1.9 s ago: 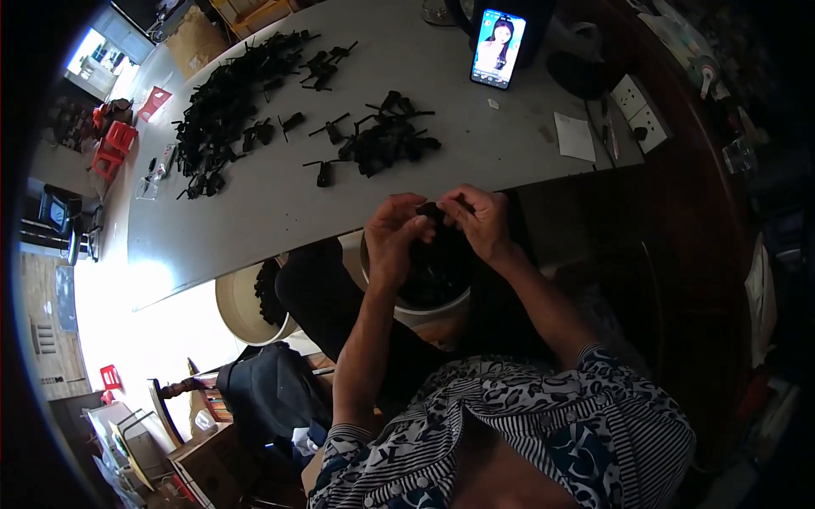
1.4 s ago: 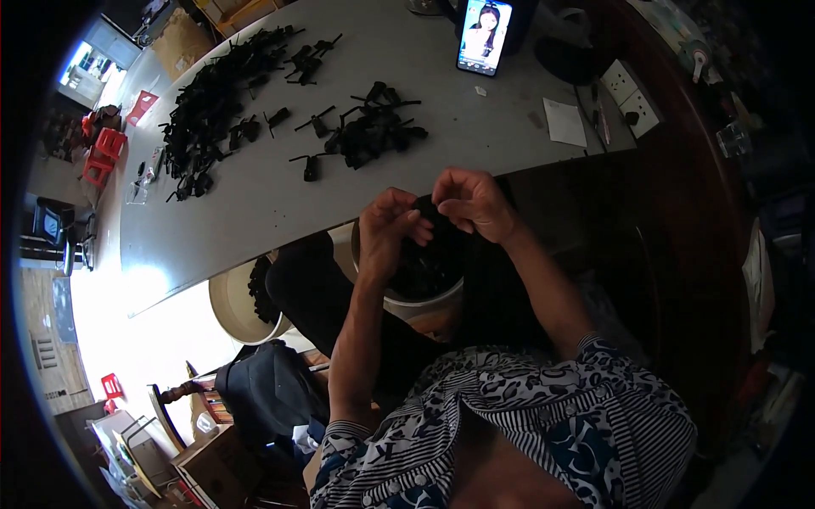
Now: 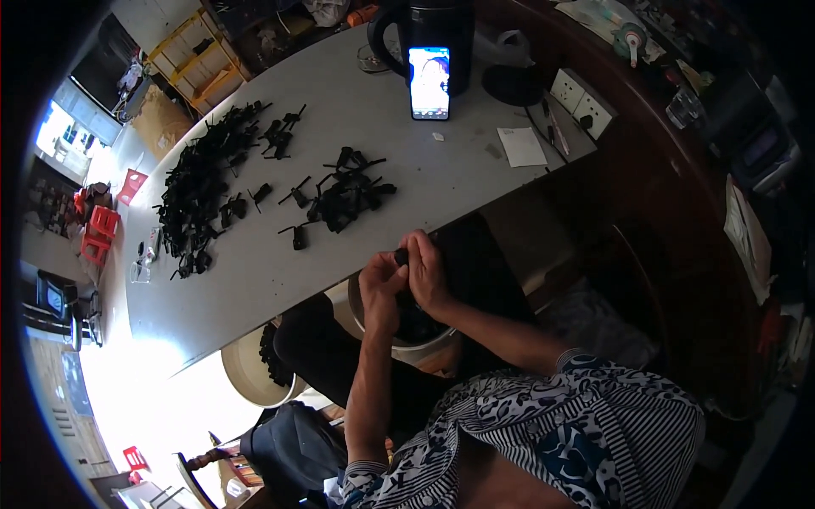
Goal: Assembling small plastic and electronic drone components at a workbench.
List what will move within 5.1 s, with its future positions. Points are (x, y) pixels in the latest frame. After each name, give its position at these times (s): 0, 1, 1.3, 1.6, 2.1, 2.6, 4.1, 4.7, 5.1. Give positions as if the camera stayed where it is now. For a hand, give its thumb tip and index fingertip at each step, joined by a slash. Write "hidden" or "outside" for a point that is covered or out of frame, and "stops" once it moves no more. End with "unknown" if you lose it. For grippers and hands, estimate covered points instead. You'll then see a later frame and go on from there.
small black plastic part with thin strips: (401, 257) (402, 275) hidden hidden hidden hidden hidden hidden hidden
bunch of small black plastic parts: (367, 193) (367, 193) (369, 189) (378, 168) (419, 162) (384, 200) (413, 270) (431, 299) (428, 297)
left hand: (403, 265)/(397, 260) (398, 269)/(403, 278) (410, 275)/(406, 269) (406, 273)/(408, 268) (402, 244)/(395, 222) (373, 205)/(379, 199) (409, 281)/(405, 278) (415, 299)/(422, 299) (418, 306)/(418, 298)
right hand: (411, 237)/(408, 246) (403, 278)/(411, 263) (369, 199)/(374, 173) (380, 183)/(377, 157) (425, 147)/(424, 148) (386, 185)/(381, 181) (417, 260)/(419, 266) (424, 290)/(425, 286) (428, 302)/(436, 296)

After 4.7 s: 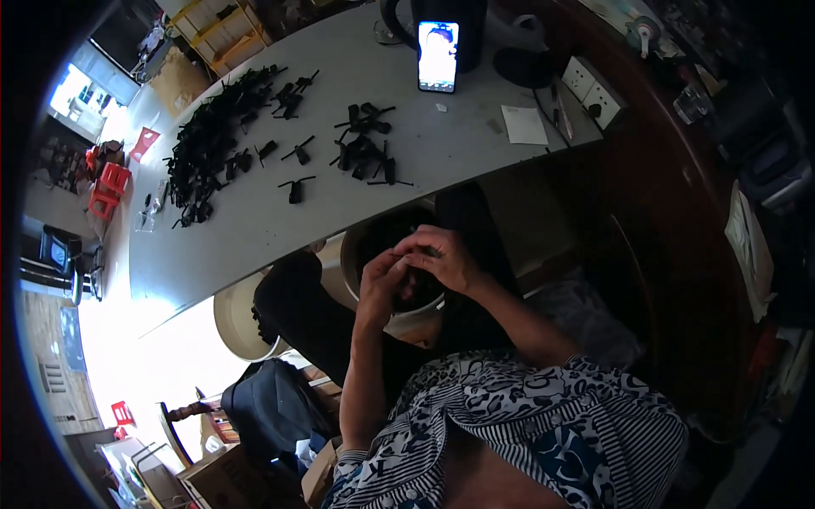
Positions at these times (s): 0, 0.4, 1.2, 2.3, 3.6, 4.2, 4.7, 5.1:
bunch of small black plastic parts: (414, 258) (410, 256) (403, 263) (397, 260) (429, 260) (416, 256) (412, 260) (408, 255)
left hand: (400, 258)/(408, 260) (404, 266)/(404, 259) (401, 268)/(397, 267) (377, 249)/(380, 264) (398, 291)/(393, 294) (403, 266)/(404, 259) (392, 261)/(395, 255) (403, 265)/(398, 253)
right hand: (409, 250)/(412, 246) (412, 262)/(421, 257) (400, 249)/(407, 264) (384, 268)/(386, 256) (415, 266)/(416, 265) (408, 249)/(410, 251) (410, 266)/(410, 263) (411, 261)/(412, 251)

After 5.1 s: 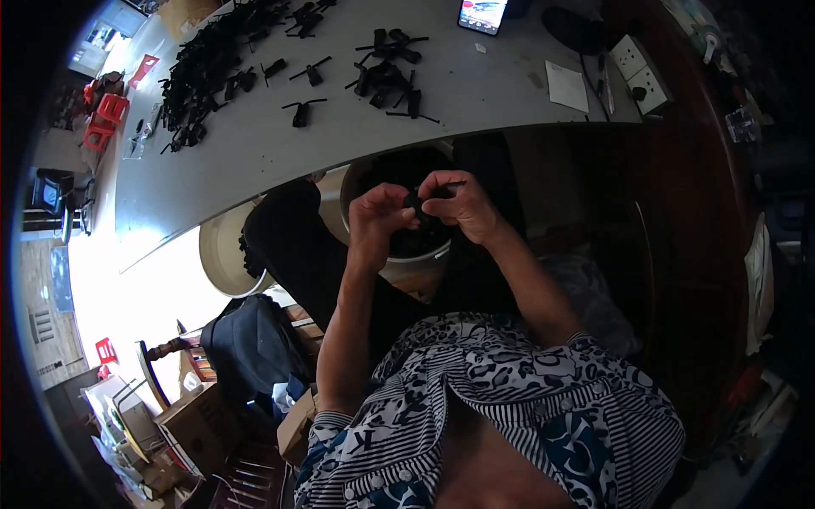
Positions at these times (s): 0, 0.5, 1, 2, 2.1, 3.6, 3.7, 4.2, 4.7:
left hand: (412, 210)/(409, 196) (411, 211)/(406, 202) (412, 203)/(406, 184) (398, 195)/(399, 205) (397, 194)/(397, 205) (416, 193)/(416, 184) stops
right hand: (423, 207)/(425, 197) (422, 195)/(423, 206) (426, 171)/(423, 190) (402, 215)/(410, 202) (402, 215)/(412, 202) (440, 177)/(436, 174) (432, 180)/(434, 181) (425, 181)/(431, 183) (419, 174)/(426, 186)

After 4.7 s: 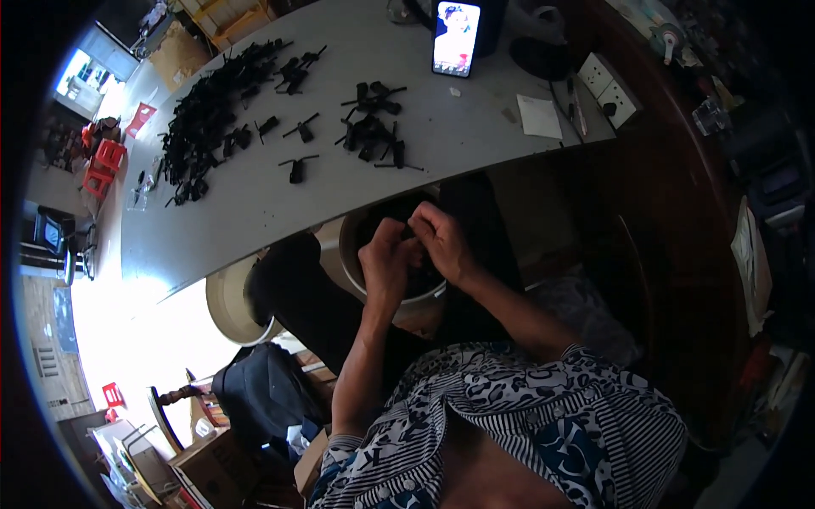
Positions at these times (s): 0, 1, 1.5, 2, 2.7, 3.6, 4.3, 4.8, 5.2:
bunch of small black plastic parts: (409, 233) (421, 229) (404, 243) (396, 244) hidden hidden hidden hidden hidden
small black plastic part with thin strips: (399, 154) (399, 154) (399, 154) (399, 154) (406, 156) (403, 214) (399, 230) (404, 223) (397, 238)
left hand: (413, 238)/(409, 235) (420, 245)/(413, 231) (400, 239)/(407, 236) (390, 234)/(394, 246) (369, 222)/(374, 214) (399, 219)/(399, 210) (398, 233)/(394, 229) (407, 238)/(398, 221) (394, 234)/(398, 237)
right hand: (411, 220)/(418, 230) (421, 206)/(421, 228) (409, 228)/(406, 225) (397, 255)/(407, 242) (427, 167)/(428, 166) (411, 216)/(416, 211) (401, 210)/(404, 229) (411, 199)/(408, 219) (404, 236)/(402, 230)

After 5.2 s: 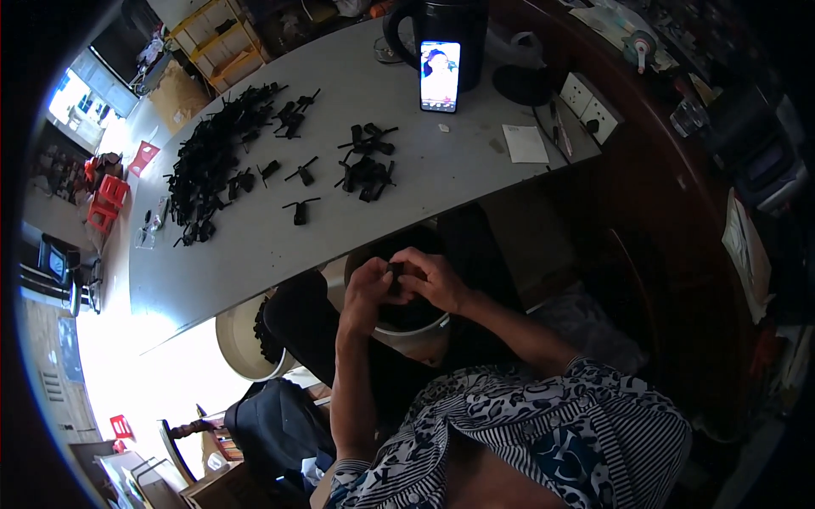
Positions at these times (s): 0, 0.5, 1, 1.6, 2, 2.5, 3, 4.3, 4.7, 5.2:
small black plastic part with thin strips: (382, 174) (382, 174) (383, 169) (404, 237) (401, 245) hidden hidden (396, 273) stops
left hand: (392, 271)/(396, 273) (388, 266)/(390, 278) (394, 274)/(394, 267) (401, 239)/(400, 235) (400, 252)/(403, 242) (408, 253)/(399, 249) (411, 253)/(404, 236) (394, 267)/(392, 276) (392, 266)/(389, 274) (387, 266)/(385, 277)
right hand: (401, 272)/(400, 266) (395, 285)/(401, 273) (385, 175)/(390, 162) (405, 243)/(397, 228) (415, 235)/(421, 233) (409, 227)/(409, 237) (418, 224)/(411, 226) (403, 279)/(412, 273) (400, 278)/(412, 273) (396, 276)/(410, 271)

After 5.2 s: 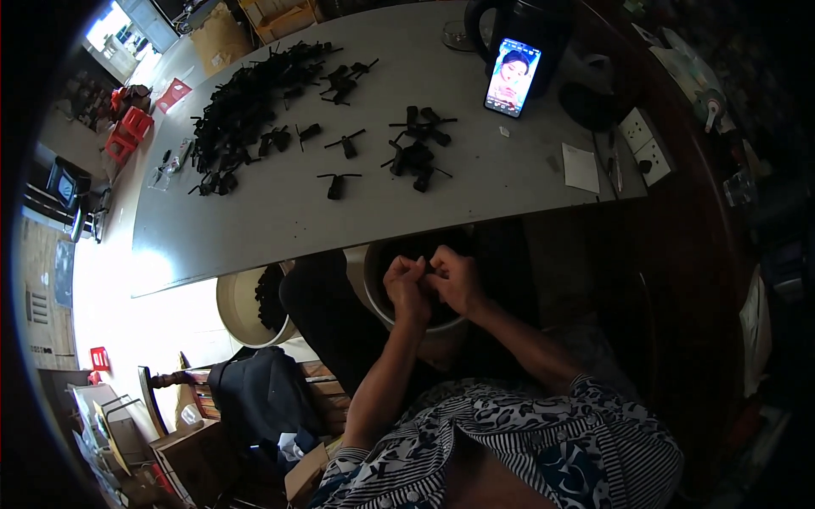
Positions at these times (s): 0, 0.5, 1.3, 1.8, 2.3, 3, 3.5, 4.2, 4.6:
bunch of small black plastic parts: (423, 176) (417, 162) (479, 148) (455, 218) (469, 236) (452, 252) (449, 250) (439, 264) (435, 253)
left hand: (418, 260)/(414, 271) (438, 271)/(440, 264) (428, 210)/(433, 203) (443, 221)/(437, 201) (410, 225)/(407, 211) (438, 257)/(438, 242) (441, 260)/(446, 247) (432, 269)/(431, 257) (426, 272)/(425, 253)
right hand: (428, 273)/(443, 271) (414, 172)/(426, 148) (493, 123)/(480, 140) (451, 192)/(447, 207) (453, 222)/(444, 220) (468, 247)/(467, 247) (452, 246)/(455, 244) (436, 247)/(438, 257) (440, 247)/(436, 252)

